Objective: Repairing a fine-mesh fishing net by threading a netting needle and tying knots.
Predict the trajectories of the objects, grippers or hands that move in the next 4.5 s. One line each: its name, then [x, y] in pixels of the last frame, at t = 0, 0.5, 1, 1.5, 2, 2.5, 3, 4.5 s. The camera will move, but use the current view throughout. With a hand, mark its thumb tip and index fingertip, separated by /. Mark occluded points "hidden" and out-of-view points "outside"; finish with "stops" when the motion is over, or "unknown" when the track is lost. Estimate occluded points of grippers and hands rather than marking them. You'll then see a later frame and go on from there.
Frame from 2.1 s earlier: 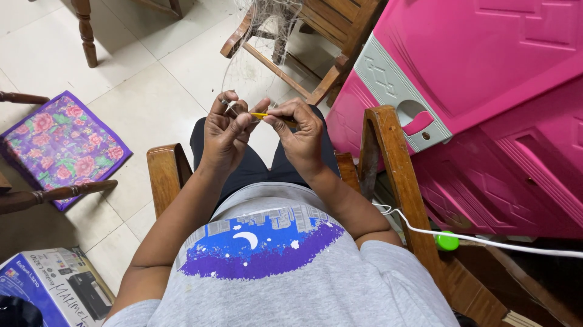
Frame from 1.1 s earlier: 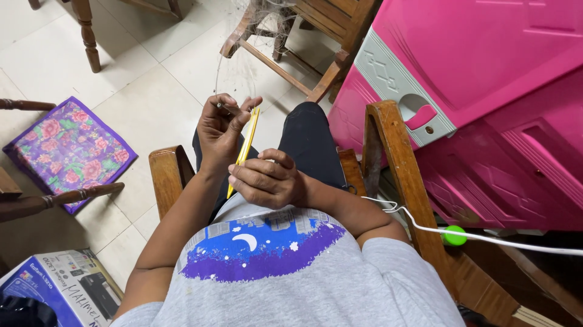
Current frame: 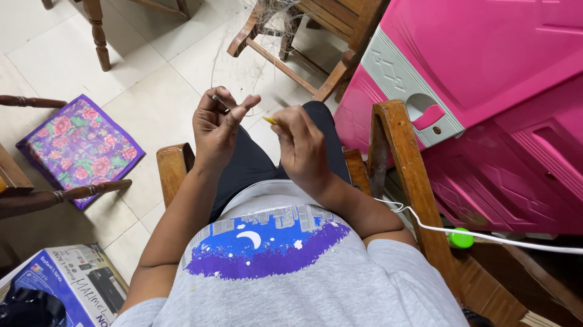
yellow netting needle: [275, 124] [276, 131] [286, 134] [305, 132] [321, 120] [295, 135] [254, 161] [271, 128]
fine-mesh fishing net: [271, 16] [279, 18] [289, 23] [285, 22] [284, 23] [277, 18] [278, 14] outside
left hand: [242, 108]/[229, 96] [239, 107]/[228, 94] [232, 109]/[221, 97] [227, 111]/[217, 99] [217, 109]/[214, 99] [218, 109]/[201, 95] [240, 106]/[226, 98] [229, 101]/[215, 99]
right hand: [277, 124]/[273, 122] [257, 127]/[252, 121] [269, 125]/[263, 121] [279, 123]/[273, 119] [295, 111]/[291, 104] [272, 133]/[273, 134] [242, 159]/[231, 156] [257, 135]/[249, 129]

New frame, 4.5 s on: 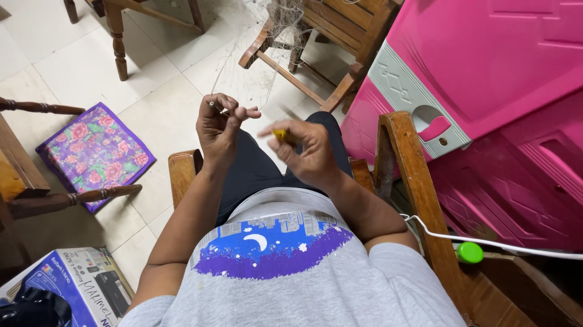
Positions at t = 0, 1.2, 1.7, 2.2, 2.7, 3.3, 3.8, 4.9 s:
yellow netting needle: [281, 135] [258, 109] [229, 164] [236, 172] [259, 151] [279, 98] [268, 82] [236, 119]
fine-mesh fishing net: [284, 16] [290, 17] [295, 23] [291, 21] [282, 12] [276, 17] [275, 22] [279, 22]
left hand: [242, 109]/[228, 107] [239, 108]/[235, 102] [251, 106]/[244, 102] [243, 107]/[233, 99] [234, 116]/[210, 98] [231, 121]/[210, 102] [229, 124]/[222, 107] [206, 119]/[233, 99]
right hand: [268, 142]/[260, 136] [257, 105]/[257, 97] [216, 189]/[211, 187] [224, 183]/[220, 182] [263, 153]/[264, 143] [257, 102]/[251, 102] [245, 93]/[250, 100] [228, 125]/[227, 102]

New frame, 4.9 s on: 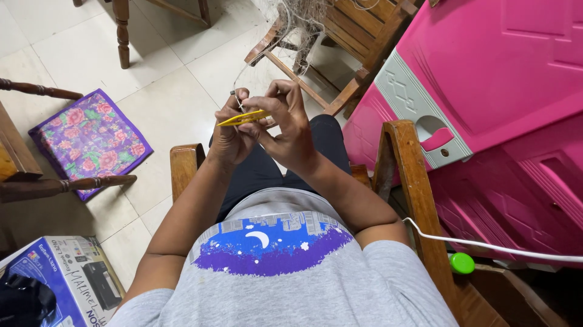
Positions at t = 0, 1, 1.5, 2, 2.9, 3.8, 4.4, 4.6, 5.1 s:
yellow netting needle: [251, 116] [291, 151] [309, 151] [335, 143] [282, 157] [298, 159] [292, 165] [292, 167] [268, 162]
dark metal scissors: hidden hidden hidden hidden hidden hidden [364, 186] [368, 173] [339, 115]
fine-mesh fishing net: [299, 23] [296, 22] [295, 21] [297, 20] outside stops
left hand: [216, 114]/[245, 96] [240, 111]/[230, 93] [241, 110]/[228, 94] [253, 98]/[236, 93] [281, 111]/[279, 86] [299, 152]/[310, 156] [297, 158]/[305, 166] [298, 163]/[302, 173] [301, 177]/[287, 184]
right hand: [242, 122]/[244, 99] [289, 152]/[287, 148] [288, 147]/[285, 147] [311, 134]/[307, 151] [274, 156]/[275, 163] [360, 202]/[362, 198] [361, 202]/[365, 202] [357, 185]/[359, 182] [345, 136]/[336, 135]

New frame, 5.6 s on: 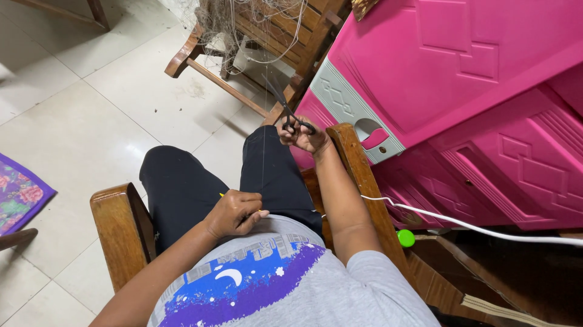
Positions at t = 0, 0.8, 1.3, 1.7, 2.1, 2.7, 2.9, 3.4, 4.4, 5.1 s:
yellow netting needle: [223, 195] [224, 195] [224, 195] [225, 194] [225, 194] [228, 190] [229, 188] [231, 185] [320, 151] [304, 183]
dark metal scissors: [286, 109] [282, 90] [283, 88] [284, 87] [284, 88] [334, 123] [358, 141] [351, 139] [346, 143] [346, 143]
left hand: [266, 214]/[248, 219] [267, 214]/[249, 220] [267, 214]/[250, 219] [267, 213]/[250, 219] [268, 214]/[250, 219] [263, 197]/[247, 211] [249, 180]/[238, 203] [211, 152]/[223, 167] [208, 150]/[220, 143] [195, 136]/[207, 130]
right hand: [301, 129]/[291, 128] [297, 111]/[287, 113] [298, 109]/[287, 110] [298, 109]/[288, 110] [296, 109]/[288, 110] [334, 142]/[341, 137] [355, 156]/[367, 151] [354, 156]/[351, 153] [315, 156]/[309, 157] [305, 188]/[309, 177]

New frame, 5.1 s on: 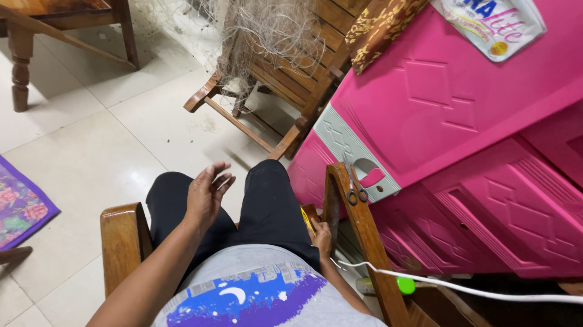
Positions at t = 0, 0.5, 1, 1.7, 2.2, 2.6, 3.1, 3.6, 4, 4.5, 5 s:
yellow netting needle: [307, 221] [303, 206] hidden hidden hidden [285, 157] stops
fine-mesh fishing net: [262, 35] [262, 35] [265, 6] [268, 9] [268, 20] [265, 25] [256, 38] [261, 42] [265, 49] [266, 51] [268, 57]
left hand: [212, 167]/[223, 162] [197, 64]/[201, 63] [234, 52]/[234, 43] [323, 157]/[335, 121] [271, 108]/[277, 94] [257, 92]/[262, 82] [281, 121]/[283, 115] [252, 98]/[252, 95] [235, 98]/[236, 96] [230, 99]/[230, 97] [235, 108]/[223, 102]
right hand: [307, 226]/[311, 214] [307, 203]/[311, 199] [261, 171]/[264, 159] [299, 87]/[292, 76] [320, 104]/[305, 96] [348, 110]/[338, 104] [290, 114]/[283, 110] [312, 128]/[305, 128] [329, 127]/[323, 126] stops

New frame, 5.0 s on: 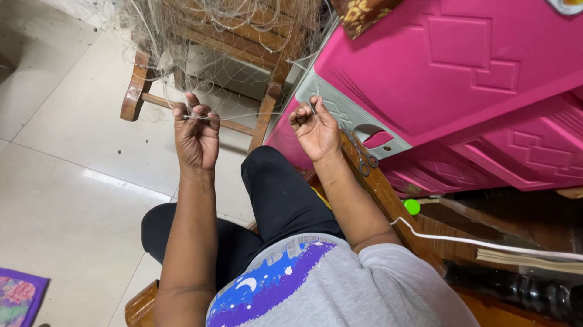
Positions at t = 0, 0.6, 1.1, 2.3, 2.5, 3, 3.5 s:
fine-mesh fishing net: [226, 41] [228, 48] [223, 48] [220, 52] [219, 53] [220, 54] [224, 55]
left hand: [198, 115]/[180, 114] [174, 117]/[188, 111] [178, 125]/[227, 103] [162, 131]/[236, 85] [175, 121]/[241, 100] [182, 117]/[244, 117] [207, 106]/[239, 115]
right hand: [321, 98]/[313, 99] [313, 103]/[305, 103] [309, 103]/[302, 105] [300, 111]/[292, 113] [306, 105]/[299, 107] [312, 104]/[305, 105] [315, 101]/[310, 104]

